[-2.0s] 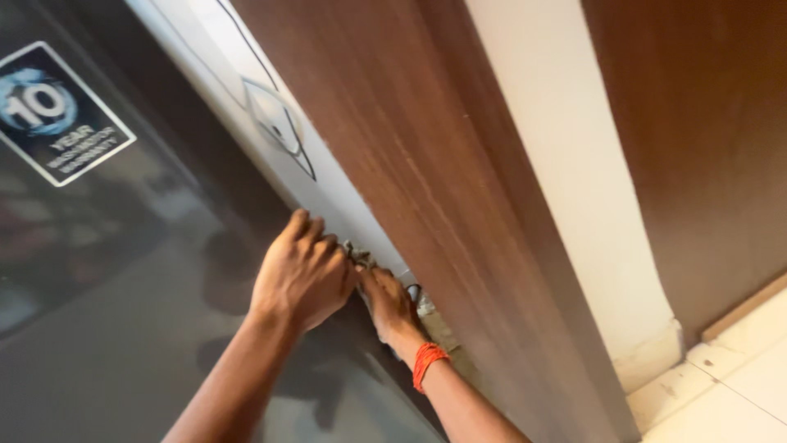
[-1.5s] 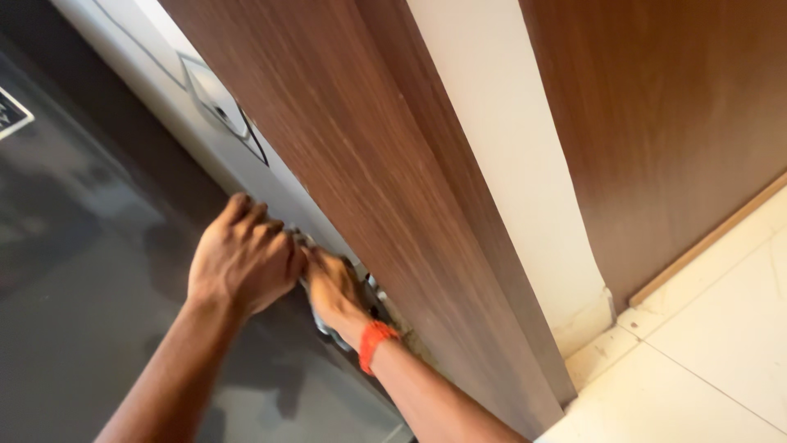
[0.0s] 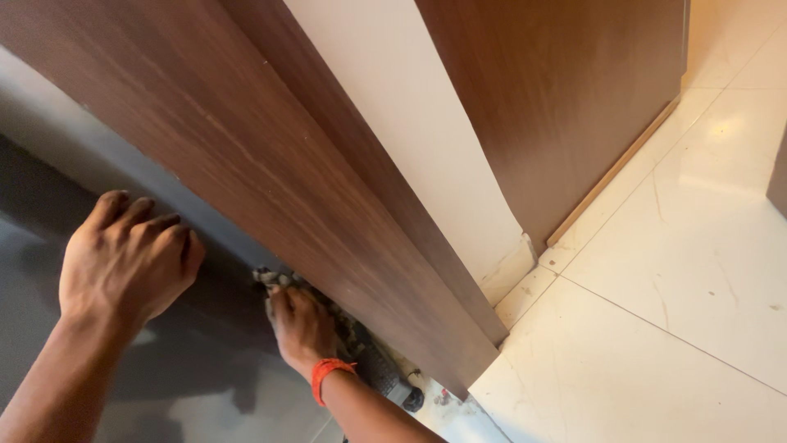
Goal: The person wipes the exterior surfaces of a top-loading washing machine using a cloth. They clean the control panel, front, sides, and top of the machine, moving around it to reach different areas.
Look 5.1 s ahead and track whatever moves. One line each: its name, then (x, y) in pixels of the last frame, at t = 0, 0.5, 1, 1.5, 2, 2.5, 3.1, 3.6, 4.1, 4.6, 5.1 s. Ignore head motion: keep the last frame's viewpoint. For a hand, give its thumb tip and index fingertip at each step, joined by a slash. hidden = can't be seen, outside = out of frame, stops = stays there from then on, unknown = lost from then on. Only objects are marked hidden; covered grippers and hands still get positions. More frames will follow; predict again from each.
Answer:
grey-green cleaning cloth: (275, 282) (220, 243) (273, 293) (322, 317) (299, 308) (318, 315) (175, 210) (34, 90) outside outside outside
left hand: (192, 228)/(157, 253) (200, 236)/(162, 251) (201, 227)/(159, 256) (281, 320)/(256, 288) (282, 314)/(251, 293) (285, 321)/(260, 291) (146, 228)/(136, 179) outside outside outside outside
right hand: (274, 286)/(276, 299) (209, 253)/(214, 252) (273, 306)/(276, 319) (326, 327)/(325, 325) (301, 323)/(302, 326) (322, 322)/(322, 320) (167, 223)/(179, 241) (25, 101)/(64, 148) outside outside outside

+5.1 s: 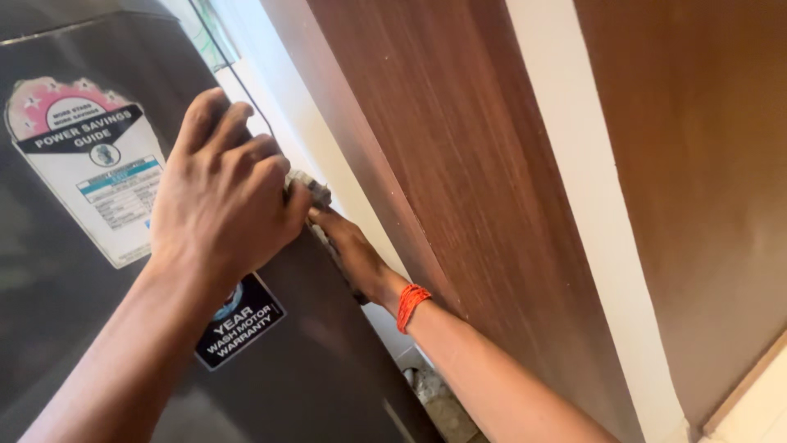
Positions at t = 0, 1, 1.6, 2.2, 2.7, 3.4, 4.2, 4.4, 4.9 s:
grey-green cleaning cloth: (309, 192) (315, 216) (320, 214) (311, 218) (265, 170) (177, 61) (285, 150) (276, 131) (213, 70)
left hand: (302, 175)/(258, 176) (303, 200)/(278, 193) (304, 184)/(278, 175) (252, 156)/(196, 74) (199, 135)/(107, 37) (157, 143)/(94, 43) (180, 119)/(127, 26) (175, 104)/(126, 18) (155, 106)/(103, 13)
right hand: (317, 211)/(297, 203) (323, 234)/(303, 227) (324, 221)/(302, 216) (320, 233)/(300, 228) (266, 177)/(248, 189) (175, 55)/(177, 92) (280, 157)/(278, 195) (270, 138)/(267, 156) (210, 78)/(206, 127)

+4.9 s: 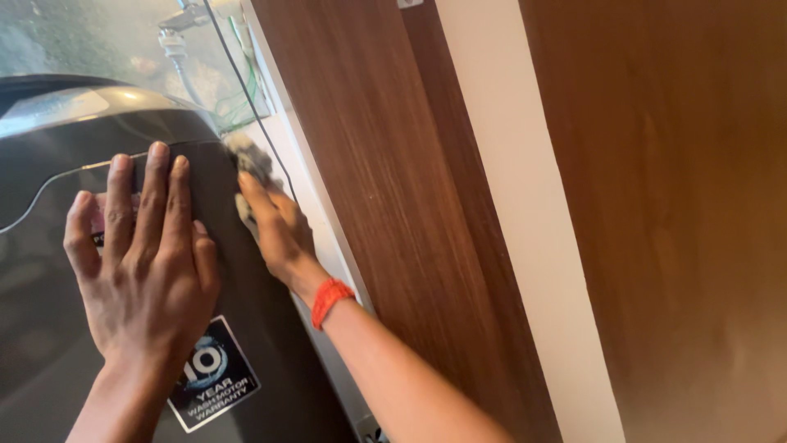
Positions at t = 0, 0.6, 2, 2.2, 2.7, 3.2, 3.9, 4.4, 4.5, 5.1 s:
grey-green cleaning cloth: (251, 165) (292, 228) (322, 322) (295, 265) (313, 275) (347, 360) (322, 307) (346, 345) (352, 361) (375, 407)
left hand: (195, 225)/(176, 163) (264, 291)/(243, 228) (288, 339)/(274, 277) (288, 342)/(274, 283) (295, 339)/(279, 282) (292, 341)/(279, 283) (293, 340)/(278, 280) (309, 360)/(285, 303) (310, 367)/(285, 310) (308, 367)/(282, 310)
right hand: (246, 175)/(237, 203) (294, 241)/(281, 243) (326, 329)/(312, 330) (301, 272)/(287, 272) (318, 284)/(309, 287) (354, 365)/(352, 370) (325, 323)/(313, 321) (350, 357)/(334, 357) (356, 370)/(344, 369) (378, 411)/(372, 412)

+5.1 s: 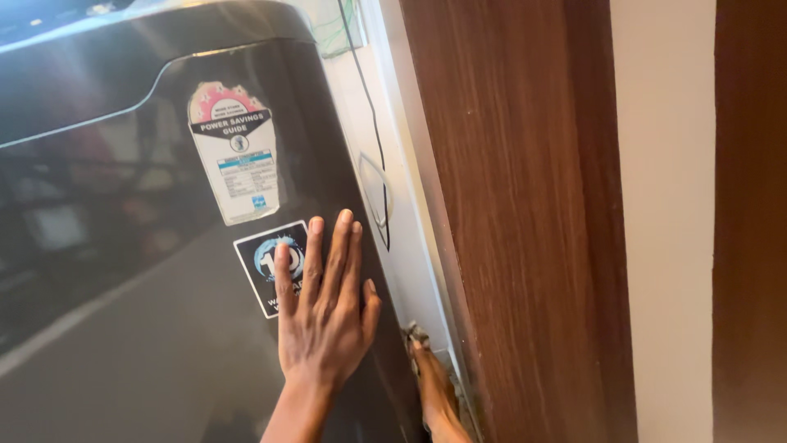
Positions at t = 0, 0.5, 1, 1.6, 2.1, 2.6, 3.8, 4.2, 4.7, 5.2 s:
grey-green cleaning cloth: (416, 337) (423, 346) (435, 375) (372, 245) (289, 76) outside (16, 186) outside (38, 354) (132, 258)
left hand: (367, 282)/(350, 224) (372, 280)/(357, 225) (367, 280)/(355, 223) (292, 275)/(286, 210) (120, 209)/(45, 139) (126, 203)/(51, 133) (81, 276)/outside outside (99, 401)/(33, 377) (221, 334)/(134, 287)
right hand: (419, 341)/(412, 341) (419, 349)/(408, 353) (430, 365)/(423, 369) (348, 266)/(366, 237) (238, 108)/(270, 42) (87, 41)/outside (32, 300)/outside outside (36, 432)/outside (164, 357)/(106, 311)

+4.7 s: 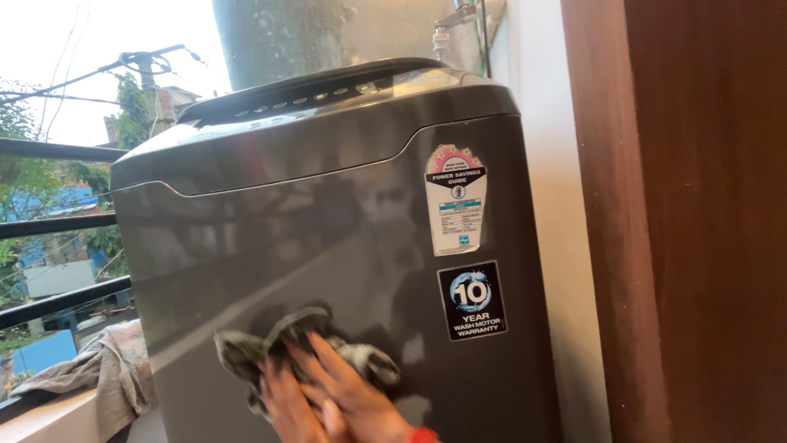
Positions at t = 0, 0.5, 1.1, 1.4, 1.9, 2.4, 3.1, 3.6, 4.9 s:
grey-green cleaning cloth: (301, 348) (392, 289) (498, 133) (511, 115) (537, 274) (524, 163) (445, 79) (359, 86) (219, 119)
left hand: (326, 398)/(281, 366) (446, 365)/(392, 312) (532, 227)/(504, 151) (543, 204)/(527, 139) (557, 375)/(553, 307) (530, 258)/(524, 191) (441, 117)/(419, 65) (352, 141)/(329, 82) (191, 160)/(179, 117)
right hand: (293, 410)/(271, 359) (401, 373)/(372, 326) (463, 216)/(458, 153) (478, 195)/(502, 144) (495, 326)/(522, 283) (452, 242)/(487, 173) (385, 143)/(395, 84) (318, 156)/(314, 95) (189, 184)/(184, 131)

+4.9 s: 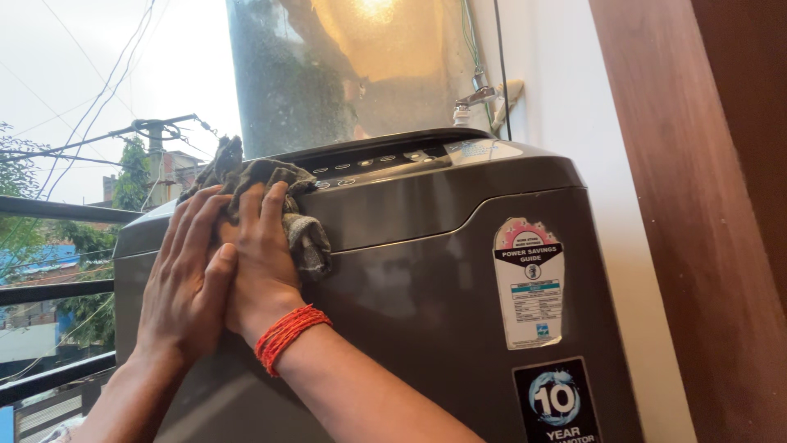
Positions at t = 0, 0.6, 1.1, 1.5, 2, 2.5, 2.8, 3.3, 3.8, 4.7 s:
grey-green cleaning cloth: (256, 194) (207, 198) (172, 211) (172, 210) (279, 213) (350, 194) (393, 182) (494, 166) (563, 151) (572, 147)
left hand: (227, 246)/(216, 196) (164, 251)/(161, 201) (142, 264)/(138, 238) (161, 273)/(150, 235) (287, 266)/(259, 218) (383, 260)/(344, 204) (431, 251)/(387, 193) (542, 233)/(490, 171) (602, 176)/(549, 139) (486, 155)/(461, 146)
right hand: (216, 270)/(215, 209) (167, 277)/(173, 218) (135, 292)/(131, 245) (157, 288)/(149, 235) (270, 295)/(260, 249) (348, 291)/(330, 233) (379, 271)/(359, 220) (469, 256)/(458, 192) (505, 224)/(510, 182) (513, 135)/(524, 153)

